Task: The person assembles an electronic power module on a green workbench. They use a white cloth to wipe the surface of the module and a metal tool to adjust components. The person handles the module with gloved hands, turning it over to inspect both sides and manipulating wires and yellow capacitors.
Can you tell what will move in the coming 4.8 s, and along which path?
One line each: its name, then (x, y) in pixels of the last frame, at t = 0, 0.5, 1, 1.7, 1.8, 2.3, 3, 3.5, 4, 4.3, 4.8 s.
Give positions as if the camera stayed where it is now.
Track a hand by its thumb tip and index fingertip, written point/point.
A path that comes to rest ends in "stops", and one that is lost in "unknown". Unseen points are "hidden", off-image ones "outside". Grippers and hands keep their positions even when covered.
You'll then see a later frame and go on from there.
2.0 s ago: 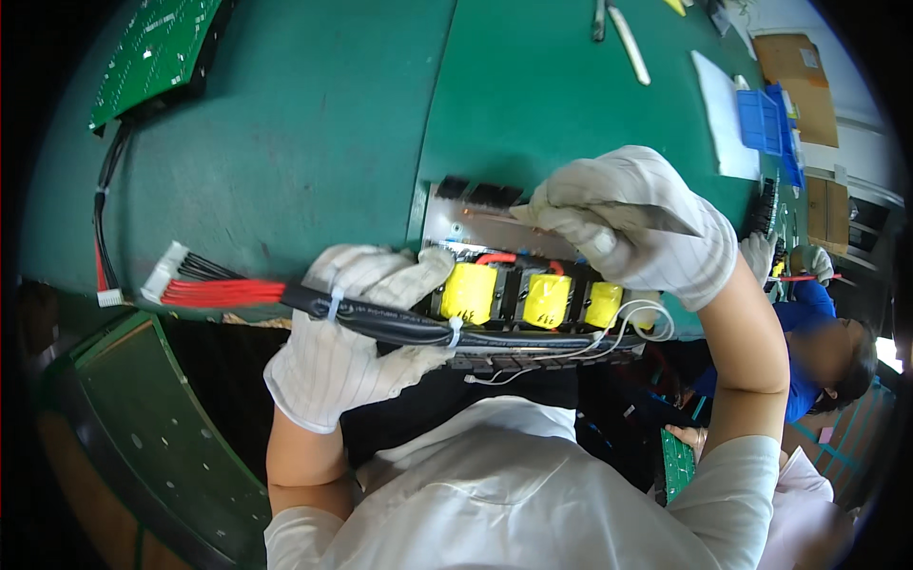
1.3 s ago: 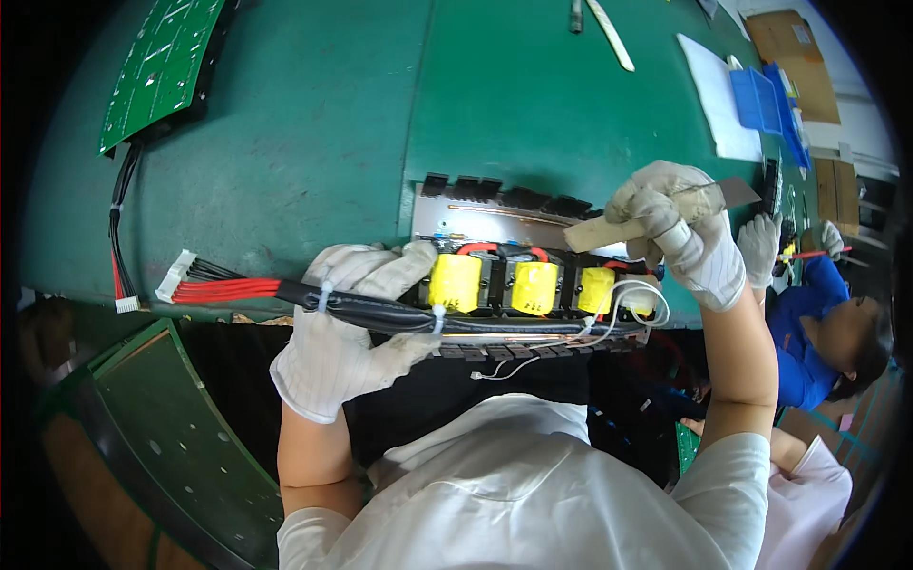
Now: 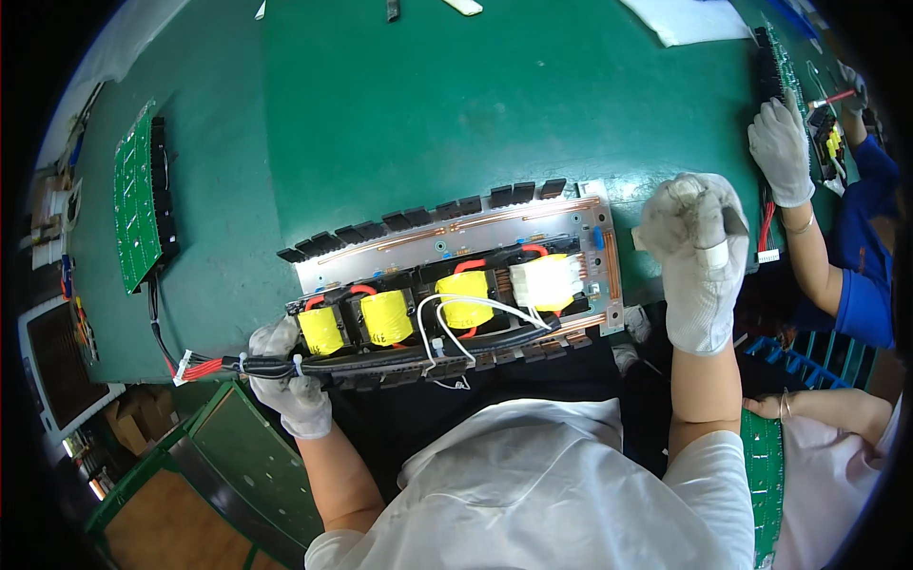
power module board with yellow transformers and attached wires: (432, 304) (437, 304) (442, 307) (445, 291) (444, 285) (450, 296) (465, 293) (485, 289) (463, 296) (478, 301) (451, 295)
flat metal blade tool with taped handle: (690, 231) (544, 175) (510, 166) (683, 333) (686, 346) (526, 397) (413, 393) (427, 385) (444, 382) (492, 391) (600, 407)
left hand: (305, 364)/(293, 321) (315, 375)/(297, 318) (331, 374)/(306, 316) (290, 351)/(300, 319) (302, 370)/(306, 343) (414, 387)/(381, 356) (438, 377)/(413, 349) (446, 383)/(427, 353) (436, 390)/(413, 345) (435, 391)/(419, 357) (407, 397)/(385, 372)
right hand: (702, 187)/(679, 201) (483, 188)/(501, 190) (420, 193)/(452, 210) (802, 324)/(734, 370) (800, 361)/(730, 387) (577, 493)/(582, 445) (433, 470)/(446, 446) (439, 495)/(447, 458) (428, 501)/(456, 466) (465, 499)/(449, 473) outside/(648, 508)

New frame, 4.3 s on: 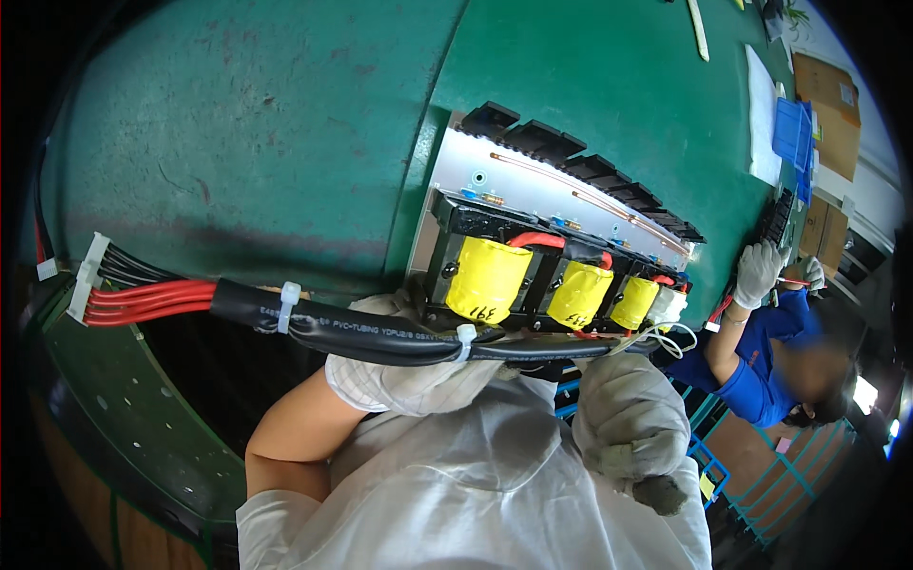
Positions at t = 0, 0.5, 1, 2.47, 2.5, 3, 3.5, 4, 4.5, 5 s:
power module board with yellow transformers and attached wires: (606, 289) (603, 277) (584, 272) (606, 294) (605, 294) (613, 276) (586, 285) (565, 287) (501, 293) (521, 295)
flat metal blade tool with taped handle: (659, 388) (713, 406) hidden (571, 86) (560, 99) (715, 221) (683, 274) (708, 283) (712, 258) (710, 258)
left hand: (484, 361)/(499, 321) (472, 368)/(487, 339) (453, 328)/(380, 204) (448, 295)/(438, 164) (448, 295)/(438, 162) (448, 281)/(492, 115) (466, 344)/(480, 187) (440, 344)/(487, 187) (421, 387)/(388, 190) (414, 358)/(436, 195)
right hand: (577, 487)/(584, 465) (773, 485)/(726, 466) (634, 321)/(665, 264) (507, 77)/(565, 4) (482, 99)/(542, 20) (732, 152)/(699, 140) (703, 240)/(690, 222) (733, 244)/(725, 226) (699, 249)/(700, 235) (699, 246)/(697, 233)

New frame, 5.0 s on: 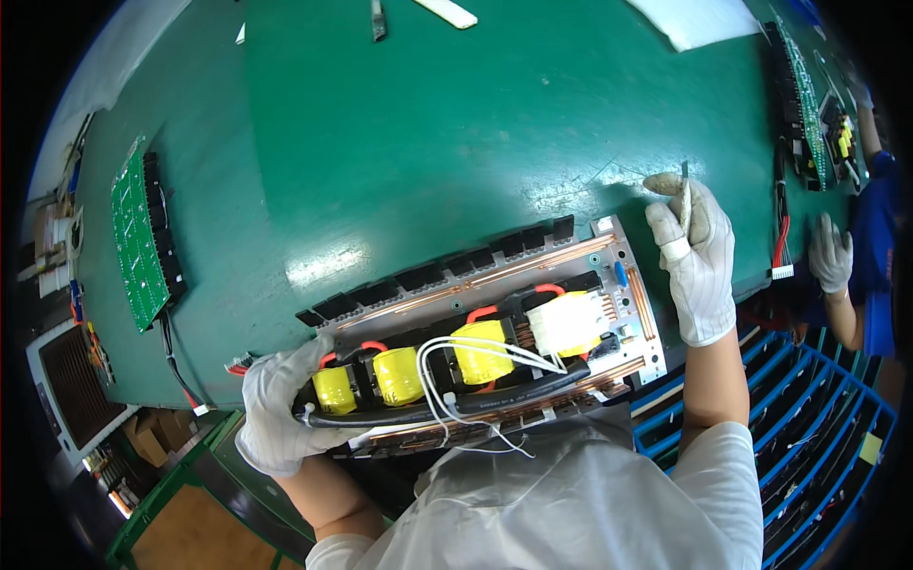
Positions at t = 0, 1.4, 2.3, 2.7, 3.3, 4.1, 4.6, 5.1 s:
power module board with yellow transformers and attached wires: (445, 365) (453, 368) (450, 359) (415, 377) (381, 297) (393, 267) (396, 267) (397, 258)
flat metal blade tool with taped handle: (685, 208) (685, 293) (638, 330) (641, 344) (633, 289) (706, 334) (574, 382) (543, 396)
left hand: (363, 425)/(320, 341) (370, 414)/(328, 349) (359, 387)/(332, 347) (317, 383)/(281, 354) (290, 323)/(264, 277) (297, 317)/(274, 270) (291, 318)/(267, 268) (298, 315)/(272, 260)
right hand: (651, 208)/(654, 189) (659, 278)/(654, 267) (617, 336)/(604, 339) (617, 349)/(610, 341) (602, 299)/(593, 292) (698, 304)/(672, 275) (564, 383)/(554, 371) (531, 384)/(521, 370)

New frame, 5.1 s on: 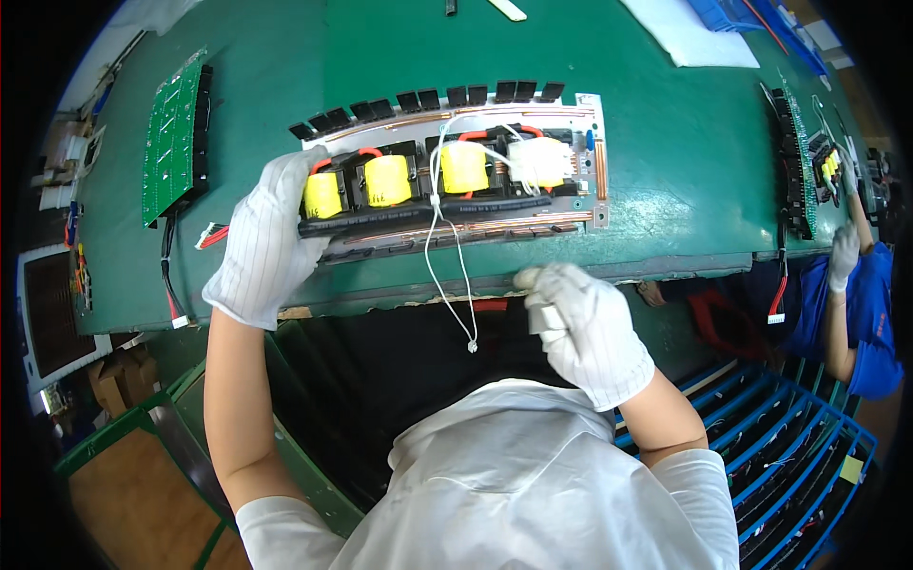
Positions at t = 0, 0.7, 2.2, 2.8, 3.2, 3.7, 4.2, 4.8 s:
flat metal blade tool with taped handle: (545, 316) (557, 347) (550, 345) (601, 337) (649, 299) (623, 267) (500, 273) (491, 269)
left hand: (319, 219)/(318, 152) (486, 280)/(431, 247) (321, 230)/(329, 200) (165, 193)/(166, 176) (223, 218)/(219, 216) (174, 266)/(156, 242) (452, 257)/(445, 217) (464, 260)/(476, 216)
right hand: (535, 302)/(526, 289) (534, 347)/(526, 325) (538, 352)/(527, 323) (581, 331)/(574, 315) (638, 284)/(632, 266) (605, 250)/(595, 219) (509, 251)/(493, 216) (506, 265)/(490, 219)

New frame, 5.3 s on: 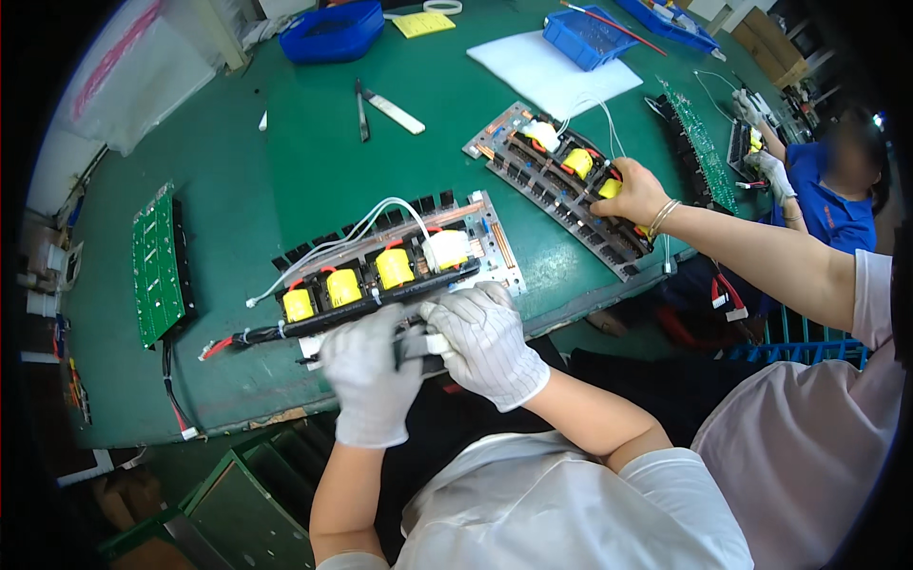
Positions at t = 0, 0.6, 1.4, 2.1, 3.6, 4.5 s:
flat metal blade tool with taped handle: (432, 343) (459, 351) (463, 357) (497, 231) (493, 239) (493, 266)
left hand: (408, 339)/(394, 309) (356, 359)/(337, 330) (358, 359)/(347, 339) (262, 333)/(261, 309) (315, 332)/(290, 302) (340, 398)/(302, 368)
right hand: (443, 335)/(432, 311) (451, 333)/(448, 305) (458, 341)/(450, 322) (469, 237)/(471, 223) (470, 270)/(468, 213) (488, 285)/(473, 285)

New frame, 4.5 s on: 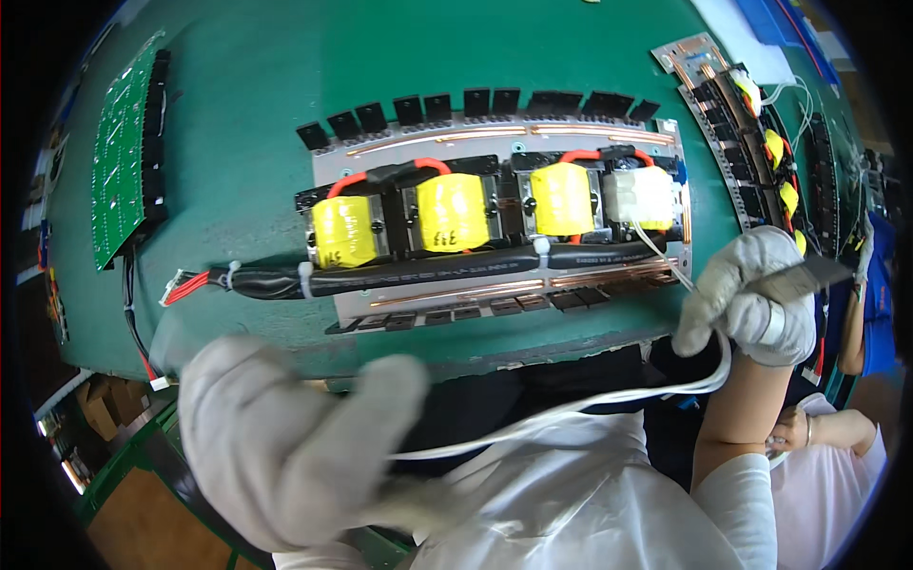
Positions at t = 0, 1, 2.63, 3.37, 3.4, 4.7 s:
flat metal blade tool with taped handle: (763, 289) (565, 47) (365, 28) outside outside (701, 169)
left hand: (454, 450)/(371, 384) (237, 311)/(248, 340) (242, 291)/(249, 330) (256, 298)/(254, 333) (255, 301)/(255, 332) (355, 262)/(320, 149)
right hand: (761, 323)/(696, 281) (550, 67)/(582, 25) (375, 25)/(422, 10) outside/(594, 1) (632, 0)/(630, 32) (686, 165)/(675, 147)

